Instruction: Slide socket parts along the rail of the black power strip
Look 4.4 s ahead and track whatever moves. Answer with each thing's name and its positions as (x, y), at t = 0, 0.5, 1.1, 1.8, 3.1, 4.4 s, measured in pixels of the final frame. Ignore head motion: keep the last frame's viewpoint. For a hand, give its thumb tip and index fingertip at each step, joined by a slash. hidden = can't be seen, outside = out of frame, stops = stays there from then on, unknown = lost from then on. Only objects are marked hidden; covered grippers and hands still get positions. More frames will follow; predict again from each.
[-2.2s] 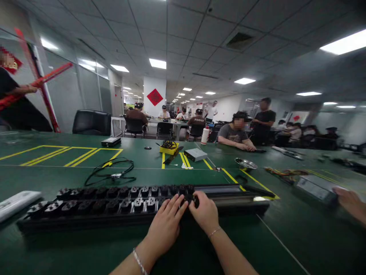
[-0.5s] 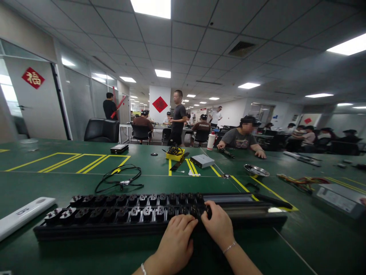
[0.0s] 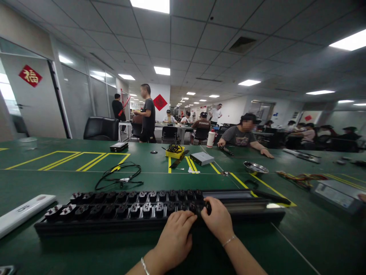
left hand: (185, 237)/(198, 218) (185, 237)/(198, 218) (186, 236)/(198, 219) (185, 225)/(198, 219) (181, 225)/(194, 218) (181, 227)/(194, 217)

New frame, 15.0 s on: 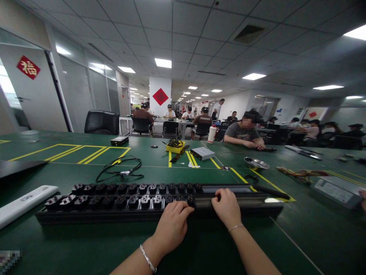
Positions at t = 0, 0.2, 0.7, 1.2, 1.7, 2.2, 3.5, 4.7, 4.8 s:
black socket part: (218, 197) (219, 197) (220, 197) (220, 197) (221, 197) (221, 197) (223, 196) (227, 198) (226, 197)
right hand: (219, 198)/(217, 197) (219, 198)/(217, 197) (219, 198)/(217, 197) (219, 198)/(217, 197) (220, 198)/(218, 197) (221, 198)/(219, 198) (219, 197)/(219, 197) (221, 199)/(227, 199) (222, 199)/(227, 199)

